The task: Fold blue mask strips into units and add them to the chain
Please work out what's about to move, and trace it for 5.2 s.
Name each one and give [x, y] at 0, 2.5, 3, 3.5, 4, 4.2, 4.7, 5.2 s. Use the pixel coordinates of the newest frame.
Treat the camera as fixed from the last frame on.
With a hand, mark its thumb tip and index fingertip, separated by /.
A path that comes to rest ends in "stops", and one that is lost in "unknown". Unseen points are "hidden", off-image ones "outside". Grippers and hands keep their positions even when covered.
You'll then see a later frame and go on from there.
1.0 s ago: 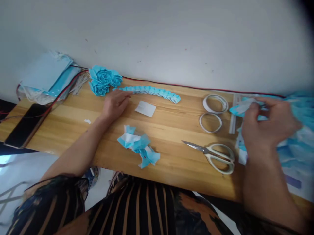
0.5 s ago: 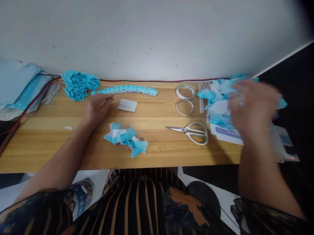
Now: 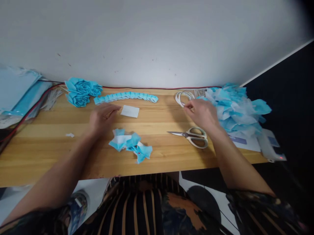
thin white tape ring: [185, 99] [179, 99] stops

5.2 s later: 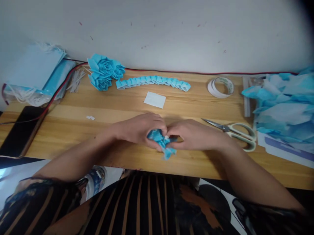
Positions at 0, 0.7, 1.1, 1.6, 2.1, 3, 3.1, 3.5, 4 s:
blue and white mask strip: hidden [183, 98] [181, 99] [197, 89] [196, 90] [195, 90] [195, 90] [197, 89] [194, 91]
small folded blue mask unit: [167, 153] [175, 180] [175, 180] hidden hidden hidden hidden hidden hidden
small bunch of blue and white mask pieces: [160, 140] [180, 133] [178, 133] [177, 137] stops
left hand: [162, 152]/[165, 139] [167, 130]/[168, 127] [172, 122]/[176, 113] [175, 129]/[180, 125] [169, 211]/[181, 207] [154, 191]/[157, 190] [154, 191]/[157, 190] [154, 195]/[165, 194] [155, 189]/[162, 181]
right hand: [169, 144]/[171, 145] [184, 93]/[185, 99] [183, 93]/[182, 99] [199, 82]/[194, 90] [197, 83]/[197, 90] [195, 86]/[195, 92] [195, 86]/[195, 93] [197, 86]/[194, 93] [193, 87]/[197, 93]

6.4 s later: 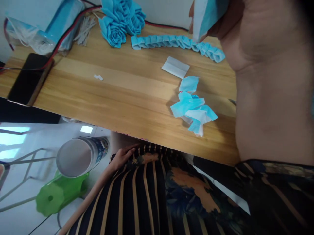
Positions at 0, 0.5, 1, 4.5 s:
blue and white mask strip: hidden hidden [201, 17] [200, 41]

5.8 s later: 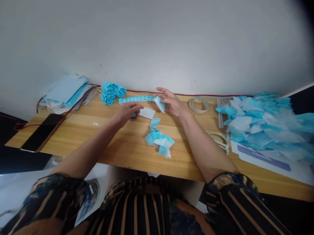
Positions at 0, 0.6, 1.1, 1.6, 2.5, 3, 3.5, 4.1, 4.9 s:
small white rectangular piece: [147, 113] [147, 113] [139, 115] [132, 112] stops
blue and white mask strip: [160, 104] [164, 123] stops
small folded blue mask unit: [133, 115] [146, 112] [132, 105] [150, 107] [160, 106] [159, 108] stops
left hand: [143, 107]/[142, 110] [158, 104]/[156, 105] [135, 93]/[138, 97] [153, 105]/[157, 95] [160, 110]/[155, 113] [162, 108]/[158, 112] [161, 109]/[158, 111] stops
right hand: [161, 101]/[157, 89] [165, 108]/[162, 97] [146, 119]/[141, 117] [161, 106]/[161, 108] [163, 106]/[165, 111] [161, 108]/[163, 111] [161, 108]/[163, 107] [161, 109]/[160, 110] [161, 109]/[160, 111]

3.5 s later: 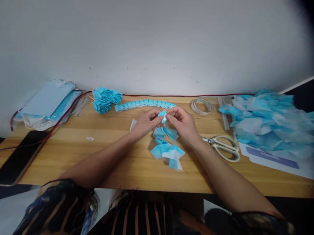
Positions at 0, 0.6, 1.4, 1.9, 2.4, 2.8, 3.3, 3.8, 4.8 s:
right hand: [167, 116]/[168, 115] [166, 117]/[164, 118] [165, 117]/[164, 118] [166, 117]/[163, 119] [167, 117]/[163, 119] [168, 117]/[164, 119] [167, 118]/[165, 109] [167, 118]/[165, 120] [167, 117]/[166, 120]

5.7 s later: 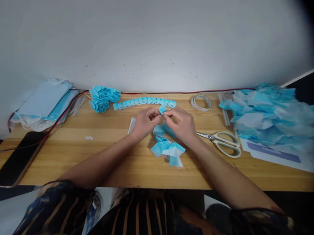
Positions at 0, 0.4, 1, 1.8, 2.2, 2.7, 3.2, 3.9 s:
right hand: [166, 115]/[163, 118] [167, 115]/[163, 117] [166, 116]/[163, 118] [170, 111]/[169, 116] [167, 114]/[171, 118] [170, 112]/[168, 114] [166, 115]/[165, 117] [166, 116]/[165, 118]

